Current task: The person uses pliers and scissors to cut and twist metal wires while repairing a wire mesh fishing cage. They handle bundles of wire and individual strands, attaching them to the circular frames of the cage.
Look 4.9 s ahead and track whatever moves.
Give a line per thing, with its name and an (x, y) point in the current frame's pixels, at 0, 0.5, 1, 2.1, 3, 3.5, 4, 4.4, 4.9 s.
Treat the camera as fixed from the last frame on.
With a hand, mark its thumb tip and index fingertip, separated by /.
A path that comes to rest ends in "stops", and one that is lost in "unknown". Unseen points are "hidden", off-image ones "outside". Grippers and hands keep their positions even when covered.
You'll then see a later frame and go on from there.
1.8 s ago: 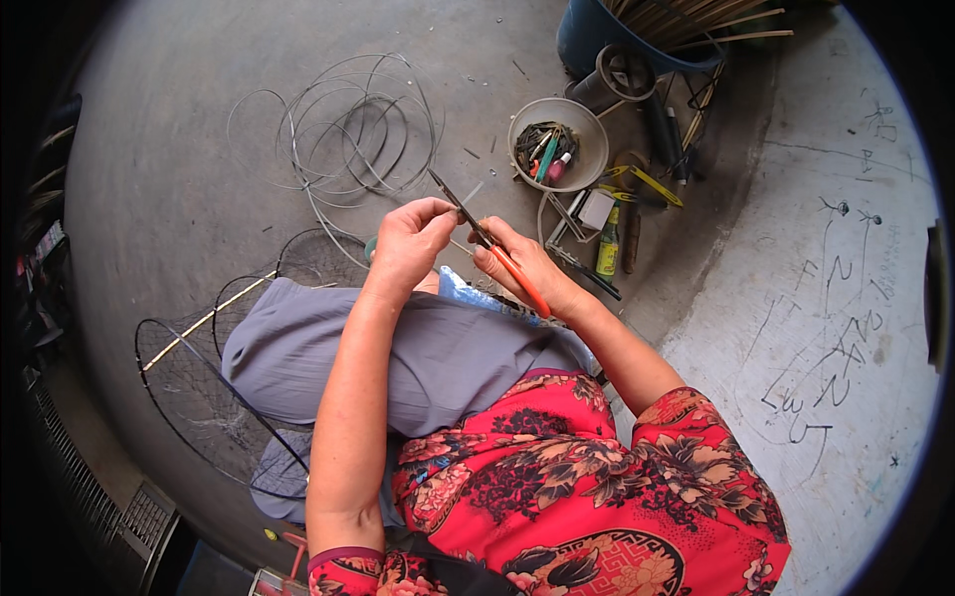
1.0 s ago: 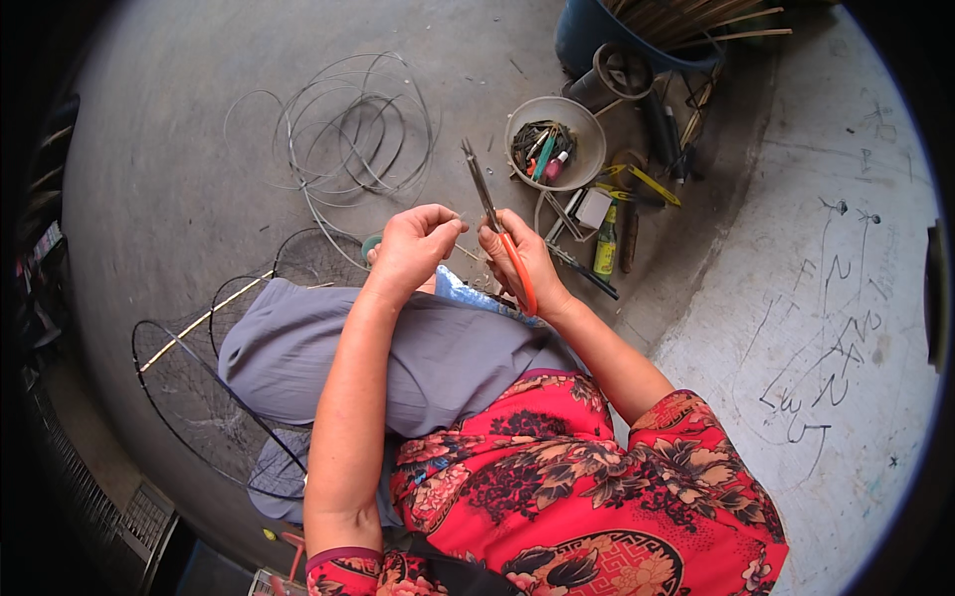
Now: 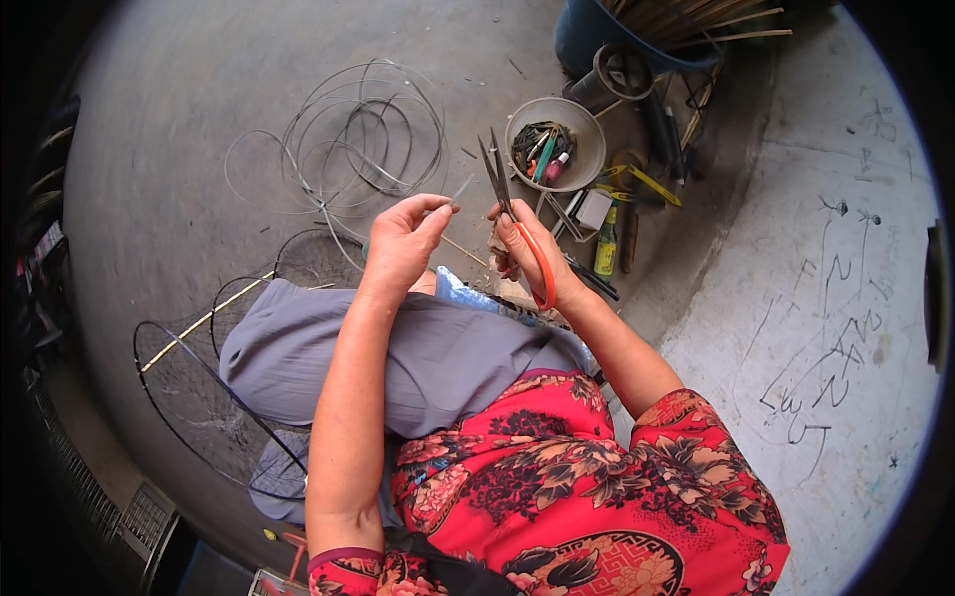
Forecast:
orange-handled scissors: (510, 219) (490, 239) (491, 242) (497, 242) (490, 234) (492, 240) (496, 248) (493, 188) (491, 239)
left hand: (437, 207)/(442, 205) (439, 210)/(445, 208) (438, 213)/(444, 210) (447, 221)/(452, 221) (436, 206)/(441, 205) (437, 210)/(441, 205) (442, 214)/(446, 211) (447, 219)/(453, 226) (436, 208)/(444, 210)
right hand: (478, 223)/(475, 226) (456, 244)/(464, 234) (455, 250)/(466, 239) (461, 248)/(476, 237) (463, 239)/(462, 236) (457, 246)/(472, 240) (462, 248)/(474, 244) (451, 206)/(455, 186) (468, 241)/(461, 237)

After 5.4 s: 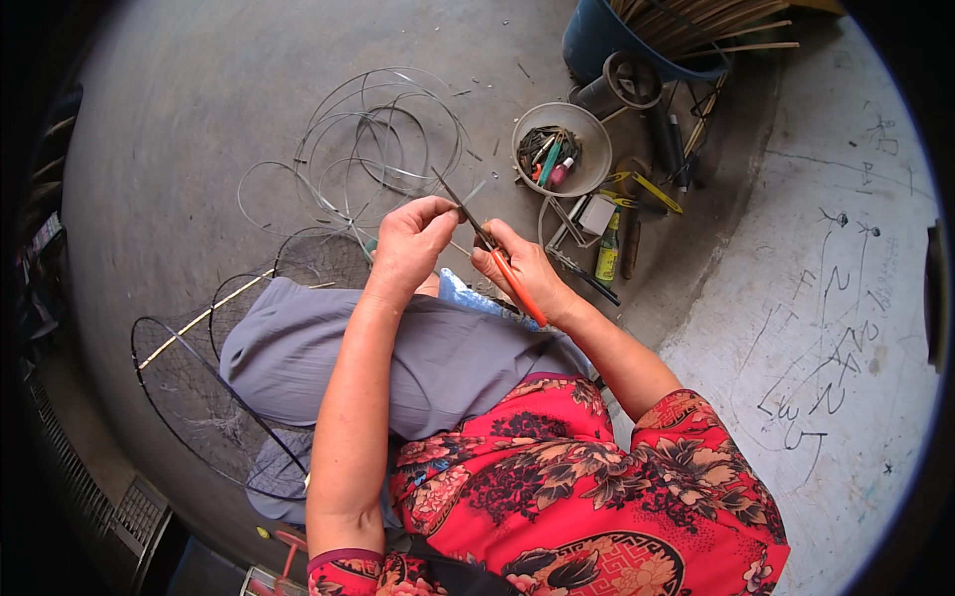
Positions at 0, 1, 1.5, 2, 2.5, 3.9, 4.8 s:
orange-handled scissors: (492, 247) (500, 193) (496, 237) (492, 245) (495, 251) (496, 240) (505, 232)
coil of flat gray wire: (376, 150) (369, 156) (376, 156) (380, 155) (379, 155) (399, 161) (400, 162)
right hand: (455, 253)/(471, 246) (459, 206)/(465, 187) (466, 242)/(466, 235) (456, 252)/(467, 235) (459, 253)/(473, 250) (460, 245)/(467, 233) (465, 233)/(476, 228)

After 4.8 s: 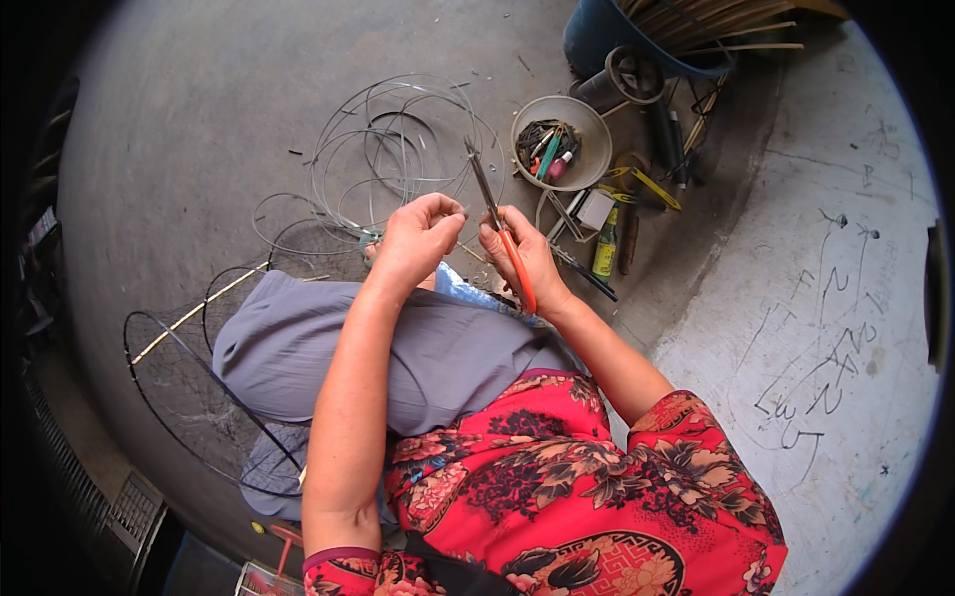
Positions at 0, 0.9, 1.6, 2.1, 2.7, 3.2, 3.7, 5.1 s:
orange-handled scissors: (501, 229) (486, 236) (489, 240) (491, 247) (492, 244) (507, 169) (495, 232) (525, 171)
coil of flat gray wire: (397, 159) (401, 160) (400, 162) (400, 162) (401, 162) (400, 164) (405, 171) (407, 179)
right hand: (462, 230)/(472, 225) (449, 242)/(460, 225) (452, 252)/(463, 228) (453, 252)/(470, 236) (454, 248)/(470, 238) (460, 183)/(469, 161) (465, 234)/(463, 226) (485, 171)/(491, 161)

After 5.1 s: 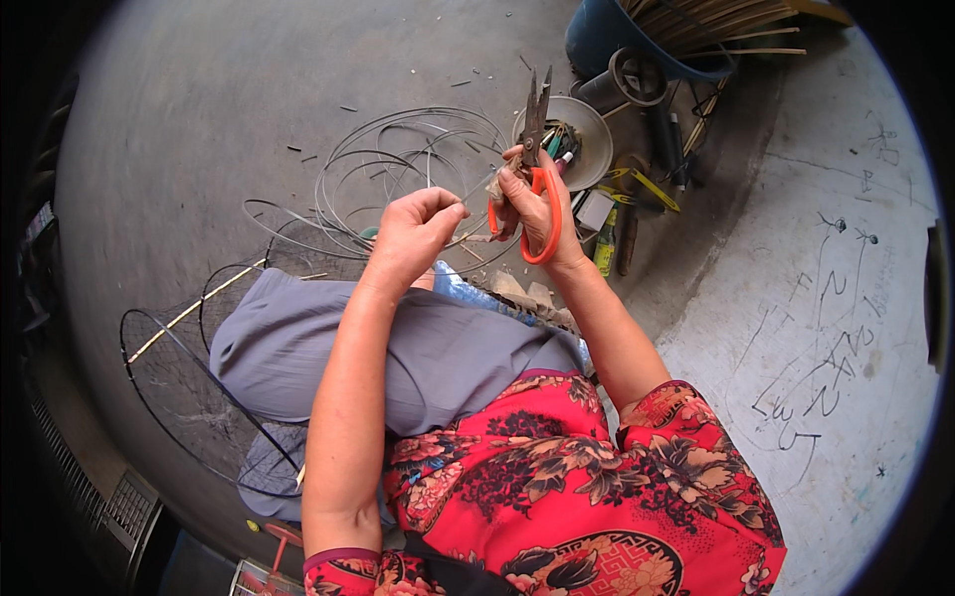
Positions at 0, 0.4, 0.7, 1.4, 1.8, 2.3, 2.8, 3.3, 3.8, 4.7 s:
orange-handled scissors: (527, 173) (491, 235) (492, 236) (492, 246) (496, 186) (515, 209) (494, 234) (496, 244) (503, 178) (514, 215)
coil of flat gray wire: (409, 179) (415, 183) (416, 183) (415, 185) (410, 183) (418, 192) (424, 193) (423, 194) (412, 191) (420, 192)
left hand: (449, 207)/(450, 216) (440, 203)/(448, 206) (439, 205)/(449, 208) (438, 209)/(443, 212) (444, 219)/(449, 215) (439, 193)/(447, 192) (442, 204)/(450, 200) (444, 207)/(450, 208) (448, 212)/(449, 221) (438, 198)/(445, 188)
right hand: (487, 172)/(492, 162) (456, 241)/(463, 226) (454, 244)/(467, 226) (455, 246)/(469, 239) (448, 201)/(458, 181) (492, 205)/(480, 205) (456, 241)/(469, 222) (459, 243)/(470, 237) (459, 188)/(467, 168) (489, 212)/(480, 220)

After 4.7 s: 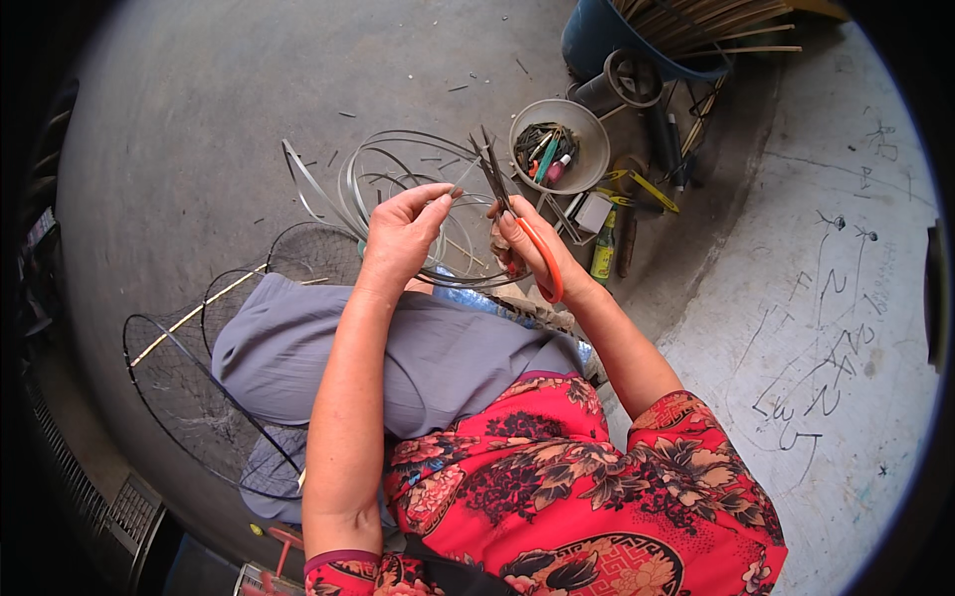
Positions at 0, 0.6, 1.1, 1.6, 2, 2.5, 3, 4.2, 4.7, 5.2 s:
orange-handled scissors: (512, 216) (496, 234) (501, 237) (495, 255) (488, 211) (516, 206) (482, 242) (489, 253) (523, 246) hidden
coil of flat gray wire: (418, 194) (421, 194) (423, 190) (409, 218) (404, 221) (411, 211) (421, 208) (432, 217) (345, 258) hidden
left hand: (436, 199)/(442, 190) (437, 205)/(445, 197) (440, 209)/(449, 200) (442, 225)/(445, 221) (442, 235)/(442, 237) (428, 212)/(435, 217) (433, 210)/(438, 210) (419, 194)/(428, 195) (247, 208)/(233, 130) (147, 447)/(116, 407)
right hand: (487, 213)/(478, 222) (459, 240)/(472, 221) (463, 239)/(473, 229) (461, 258)/(472, 264) (450, 223)/(458, 207) (494, 192)/(484, 204) (451, 247)/(458, 239) (451, 288)/(463, 239) (450, 281)/(445, 230) unknown

